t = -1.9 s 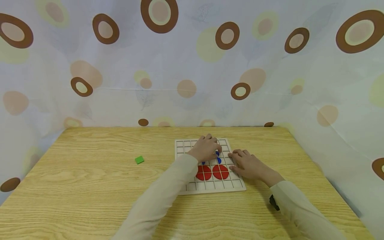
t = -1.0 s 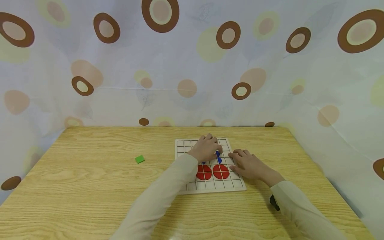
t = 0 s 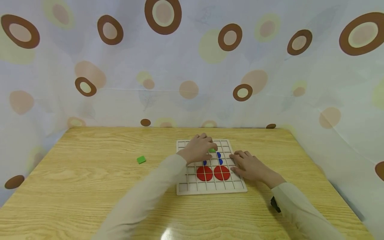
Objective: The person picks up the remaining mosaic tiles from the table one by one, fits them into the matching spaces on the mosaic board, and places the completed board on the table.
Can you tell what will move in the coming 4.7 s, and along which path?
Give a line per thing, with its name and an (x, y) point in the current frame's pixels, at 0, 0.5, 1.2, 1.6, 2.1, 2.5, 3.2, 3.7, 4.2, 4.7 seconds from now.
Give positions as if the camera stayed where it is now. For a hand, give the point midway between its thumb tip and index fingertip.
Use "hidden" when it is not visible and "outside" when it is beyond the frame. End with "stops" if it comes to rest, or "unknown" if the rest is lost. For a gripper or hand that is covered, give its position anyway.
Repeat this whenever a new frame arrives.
left hand: (218, 153) (205, 152) (184, 154) (173, 155) (161, 155) (152, 157) (148, 159) (148, 160) (148, 160) (152, 157)

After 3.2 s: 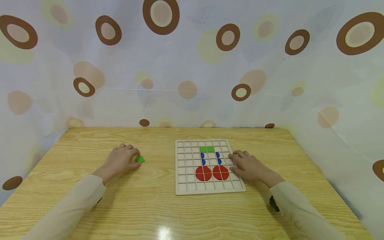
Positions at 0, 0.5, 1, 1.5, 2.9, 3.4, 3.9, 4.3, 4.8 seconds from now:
green square mosaic tile: (140, 159) (140, 159) (141, 159) (145, 157) (185, 157) (200, 152) (205, 150) (207, 148) (214, 146)
left hand: (147, 159) (147, 160) (147, 160) (151, 158) (190, 158) (203, 153) (210, 150) (213, 149) (217, 147)

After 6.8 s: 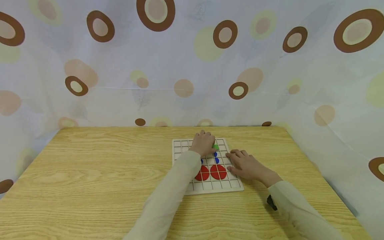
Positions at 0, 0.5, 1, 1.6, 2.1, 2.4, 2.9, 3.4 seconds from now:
left hand: (218, 147) (217, 146) (218, 146) (216, 146) (219, 145) (219, 146) (217, 146) (207, 145)

